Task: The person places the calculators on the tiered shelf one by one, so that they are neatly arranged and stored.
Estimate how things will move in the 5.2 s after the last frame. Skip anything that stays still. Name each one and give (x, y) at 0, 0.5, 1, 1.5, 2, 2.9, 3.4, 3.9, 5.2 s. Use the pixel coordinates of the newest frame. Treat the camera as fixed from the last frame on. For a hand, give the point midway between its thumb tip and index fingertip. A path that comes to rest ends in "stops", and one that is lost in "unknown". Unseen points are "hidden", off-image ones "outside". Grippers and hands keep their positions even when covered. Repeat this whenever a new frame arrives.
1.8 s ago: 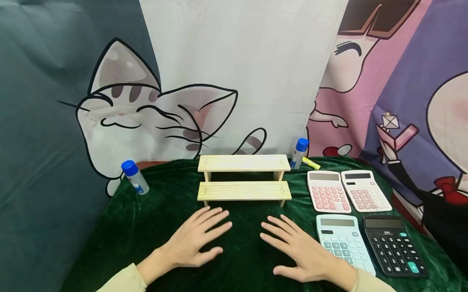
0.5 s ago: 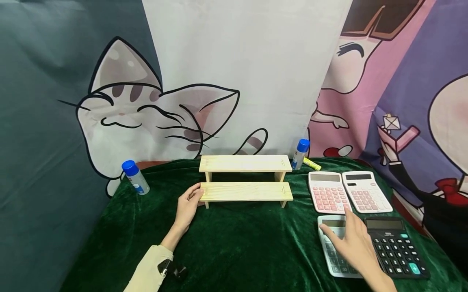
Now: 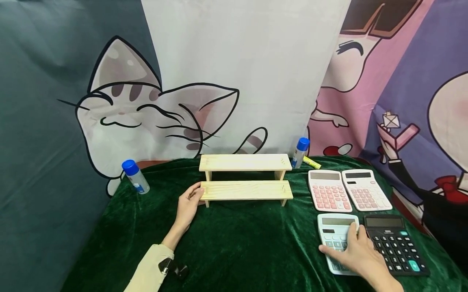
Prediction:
light blue calculator: (344, 243) (342, 242) (333, 229) (304, 207) (260, 179) (232, 160) stops
right hand: (340, 236) (337, 238) (328, 224) (298, 204) (254, 179) (224, 159) (224, 159) (244, 166) (240, 173)

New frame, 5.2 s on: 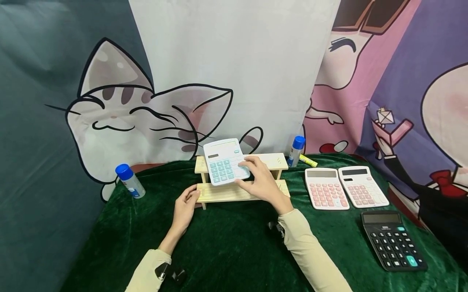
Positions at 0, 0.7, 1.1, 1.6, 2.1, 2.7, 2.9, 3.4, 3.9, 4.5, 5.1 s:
pink calculator: (326, 188) (326, 188) (326, 188) (326, 188) (326, 188) (326, 188) (326, 188) (326, 189) (326, 188) (322, 184) (314, 172)
right hand: (236, 174) (231, 176) (231, 176) (238, 171) (277, 166) (312, 170) (315, 171) (322, 184) (324, 191) (319, 184) (314, 173)

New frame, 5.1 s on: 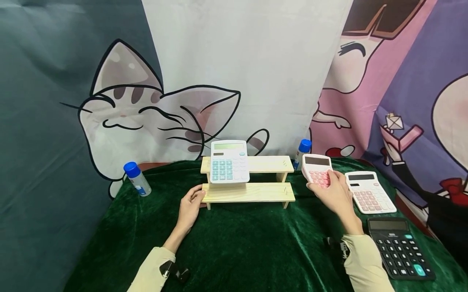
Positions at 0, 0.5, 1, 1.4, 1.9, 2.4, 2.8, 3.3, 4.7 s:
pink calculator: (320, 175) (299, 166) (275, 162) (272, 162) (271, 163) (268, 162) stops
right hand: (319, 176) (297, 169) (271, 167) (265, 167) (282, 176) (274, 178) (270, 178) (268, 176) (313, 177)

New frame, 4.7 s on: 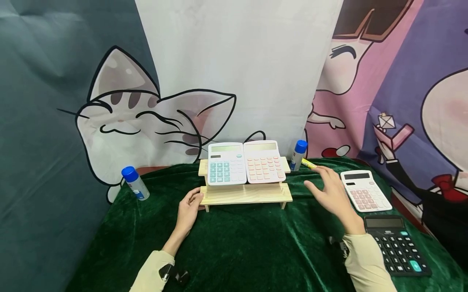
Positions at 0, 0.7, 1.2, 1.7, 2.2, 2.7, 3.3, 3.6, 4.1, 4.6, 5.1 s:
black calculator: (395, 245) (395, 245) (394, 245) (394, 245) (381, 238) (355, 224) (322, 217) (299, 214) (262, 212) (244, 208) (237, 207)
right hand: (309, 177) (381, 206) (391, 235) (389, 241) (376, 231) (348, 217) (311, 212) (289, 213) (253, 211) (237, 204) (231, 203)

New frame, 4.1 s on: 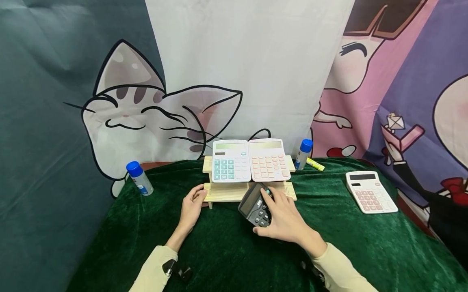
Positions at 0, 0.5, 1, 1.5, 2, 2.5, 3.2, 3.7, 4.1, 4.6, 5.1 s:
black calculator: (266, 211) (248, 207) (241, 205) (241, 205) (235, 198) (233, 196) (230, 194) stops
right hand: (257, 209) (241, 202) (234, 201) (244, 212) (239, 207) (242, 202) (242, 203) (241, 203) (242, 201) (260, 196) (309, 179)

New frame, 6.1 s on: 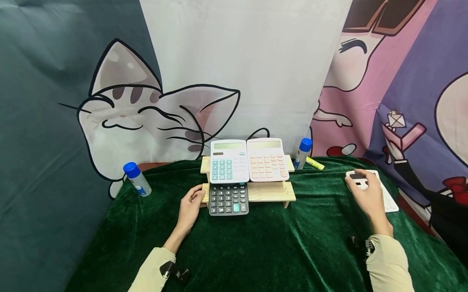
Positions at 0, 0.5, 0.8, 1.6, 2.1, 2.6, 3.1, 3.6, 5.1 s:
white calculator with pink keys: (371, 191) (371, 191) (371, 191) (371, 190) (369, 184) (361, 179) (352, 168) (335, 162) (288, 184)
right hand: (353, 174) (369, 181) (369, 189) (375, 196) (372, 192) (364, 185) (356, 174) (340, 169) (291, 188)

